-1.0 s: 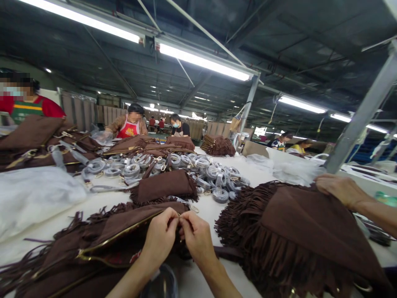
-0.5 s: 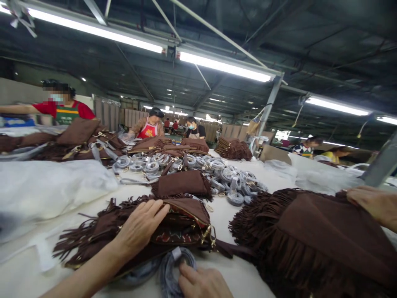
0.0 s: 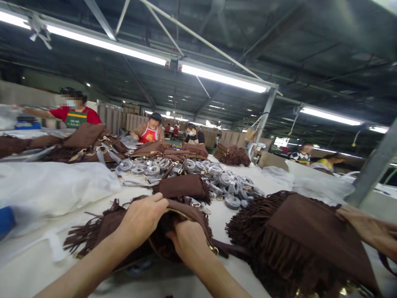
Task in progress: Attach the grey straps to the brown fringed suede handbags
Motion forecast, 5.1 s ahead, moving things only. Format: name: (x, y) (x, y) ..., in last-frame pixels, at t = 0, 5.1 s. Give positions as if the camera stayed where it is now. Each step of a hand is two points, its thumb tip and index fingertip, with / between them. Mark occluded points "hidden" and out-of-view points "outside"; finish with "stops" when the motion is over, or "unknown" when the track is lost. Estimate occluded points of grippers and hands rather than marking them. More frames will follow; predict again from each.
brown fringed suede handbag: (146, 225) (134, 220)
brown fringed suede handbag: (180, 187) (149, 183)
right hand: (171, 235)/(171, 230) (175, 178)/(175, 174)

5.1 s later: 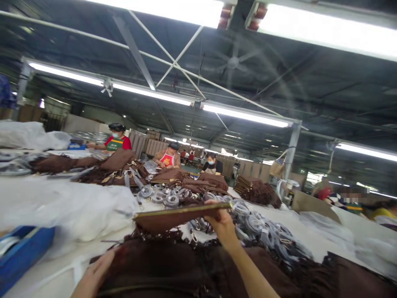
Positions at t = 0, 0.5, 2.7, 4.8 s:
brown fringed suede handbag: (180, 218) (170, 273) (152, 264) (162, 260)
right hand: (206, 216)/(205, 211) (231, 278)/(221, 273) (161, 268)/(153, 277) (210, 223)/(208, 228)

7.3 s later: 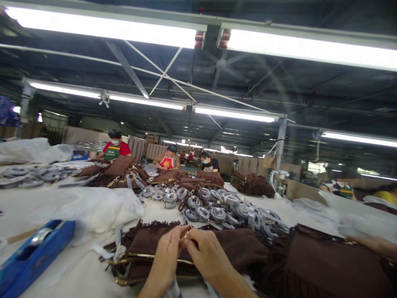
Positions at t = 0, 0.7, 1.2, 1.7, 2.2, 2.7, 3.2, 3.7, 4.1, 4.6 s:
brown fringed suede handbag: (158, 247) (171, 247) (172, 248) (162, 250) (166, 250) (167, 252) (167, 252) (168, 251) (167, 253) (168, 247)
coiled grey strap: (174, 288) (194, 280) (190, 294) hidden hidden hidden (168, 274) (162, 261) stops
left hand: (182, 227)/(192, 229) (173, 254)/(178, 235) (167, 226)/(164, 233) (169, 226)/(167, 233) (163, 225)/(165, 227) (148, 249)/(155, 248) (148, 248)/(153, 247) (147, 245)/(156, 246) (150, 243)/(154, 248) (156, 239)/(156, 248)
right hand: (190, 241)/(185, 251) (208, 233)/(205, 236) (180, 263)/(178, 267) (173, 253)/(171, 257) (161, 249)/(162, 252) (159, 240)/(162, 247) (162, 251)/(159, 258) (160, 248)/(156, 253) (157, 247)/(156, 252) (168, 218)/(164, 216)

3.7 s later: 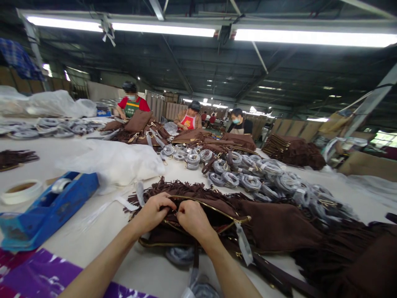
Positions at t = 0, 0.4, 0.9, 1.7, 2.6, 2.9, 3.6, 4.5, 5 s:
coiled grey strap: (202, 291) (202, 291) (202, 291) (202, 291) (202, 291) (202, 291) (202, 291) (202, 291) (197, 280)
left hand: (167, 209)/(177, 212) (170, 207)/(175, 213) (177, 214)/(177, 225) (179, 218)/(176, 222) (172, 210)/(170, 209) (171, 211)/(169, 212) (174, 211)/(169, 213) (171, 217)/(169, 218) (172, 216)/(176, 218)
right hand: (182, 213)/(177, 218) (179, 212)/(177, 217) (193, 189)/(186, 184) (182, 202)/(180, 206) (174, 207)/(175, 214) (175, 209)/(175, 214) (174, 210)/(174, 217) (174, 214)/(175, 227) unknown

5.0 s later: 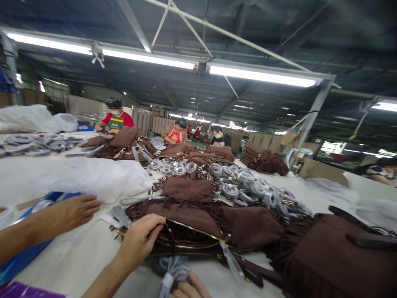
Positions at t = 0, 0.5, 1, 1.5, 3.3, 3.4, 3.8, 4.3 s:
brown fringed suede handbag: (180, 222) (177, 219) (175, 220) (173, 220) (169, 219) stops
brown fringed suede handbag: (187, 189) (187, 189) (187, 189) (187, 189) (187, 189) (187, 189) (187, 189) (201, 182)
coiled grey strap: (177, 263) (179, 266) (183, 245) (185, 231) hidden hidden hidden hidden
left hand: (160, 225)/(164, 226) (152, 220)/(160, 220) (151, 220)/(155, 227) (208, 260)/(206, 252) unknown

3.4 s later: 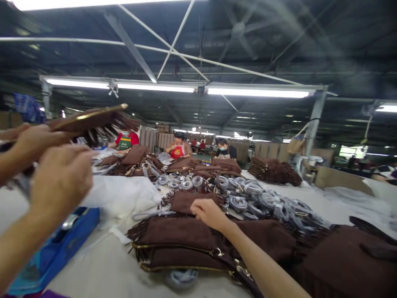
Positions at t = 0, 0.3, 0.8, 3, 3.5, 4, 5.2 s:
brown fringed suede handbag: (180, 261) (180, 261) (180, 261) (180, 261) (166, 217) hidden hidden
brown fringed suede handbag: (177, 233) (177, 233) (177, 233) (184, 235) (166, 203) hidden (85, 184)
brown fringed suede handbag: (189, 203) (189, 203) (206, 195) hidden hidden (237, 190) (186, 231)
right hand: (193, 209)/(192, 216) (200, 247)/(195, 249) (197, 244)/(194, 245) unknown

